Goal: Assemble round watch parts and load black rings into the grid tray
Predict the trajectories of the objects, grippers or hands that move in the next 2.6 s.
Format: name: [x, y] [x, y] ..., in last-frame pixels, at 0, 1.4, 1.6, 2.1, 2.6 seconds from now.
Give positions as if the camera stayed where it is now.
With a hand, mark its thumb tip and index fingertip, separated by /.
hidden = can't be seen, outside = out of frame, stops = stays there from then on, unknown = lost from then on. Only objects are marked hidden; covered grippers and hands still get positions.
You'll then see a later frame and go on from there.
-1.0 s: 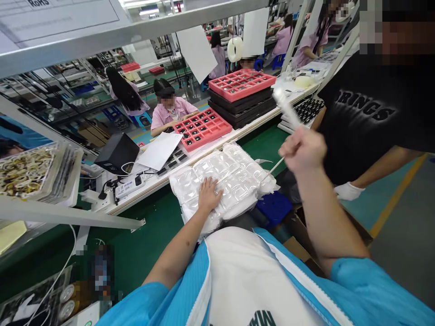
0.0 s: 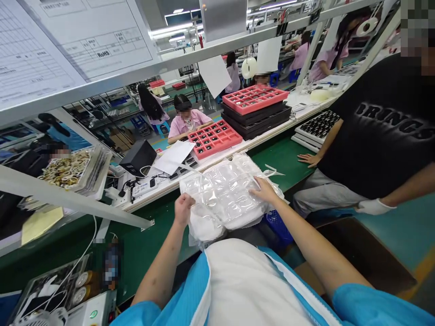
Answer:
white tie strap: [271, 173] hidden [224, 233] [185, 227] hidden
left hand: [190, 194]/[187, 203] [209, 215]/[209, 207] [209, 227]/[210, 210] [192, 263]/[190, 260] unknown

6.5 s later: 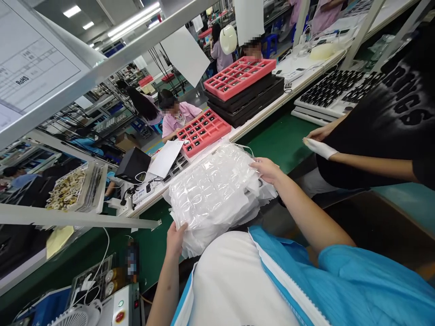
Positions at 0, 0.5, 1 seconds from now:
clear plastic tray cover with white liner: [214, 187] [238, 190] [255, 215]
left hand: [187, 221]/[184, 216] [193, 218]/[190, 212] [197, 231]/[199, 215]
right hand: [246, 162]/[249, 161] [291, 187]/[290, 177] [316, 244]/[306, 241]

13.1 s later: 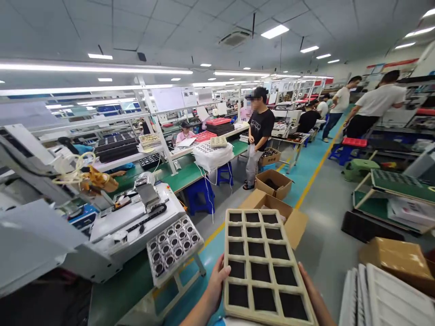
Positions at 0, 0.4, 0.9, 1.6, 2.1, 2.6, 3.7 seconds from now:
stack of beige grid trays: [262, 264] [253, 206] [223, 174] [200, 154] [196, 135] stops
left hand: [227, 268]/[230, 253] [230, 203]/[234, 199] [211, 180]/[211, 182] [190, 158]/[189, 161] [189, 138]/[191, 140] stops

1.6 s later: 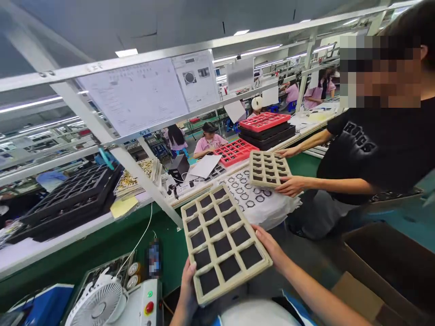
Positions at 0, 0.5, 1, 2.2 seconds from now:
stack of beige grid trays: [223, 242] [220, 163] [221, 156] [221, 156]
left hand: [196, 261]/[198, 247] [206, 171]/[209, 171] [208, 162]/[211, 164] [208, 163]/[212, 166]
right hand: [256, 231]/[246, 226] [239, 154]/[234, 161] unknown

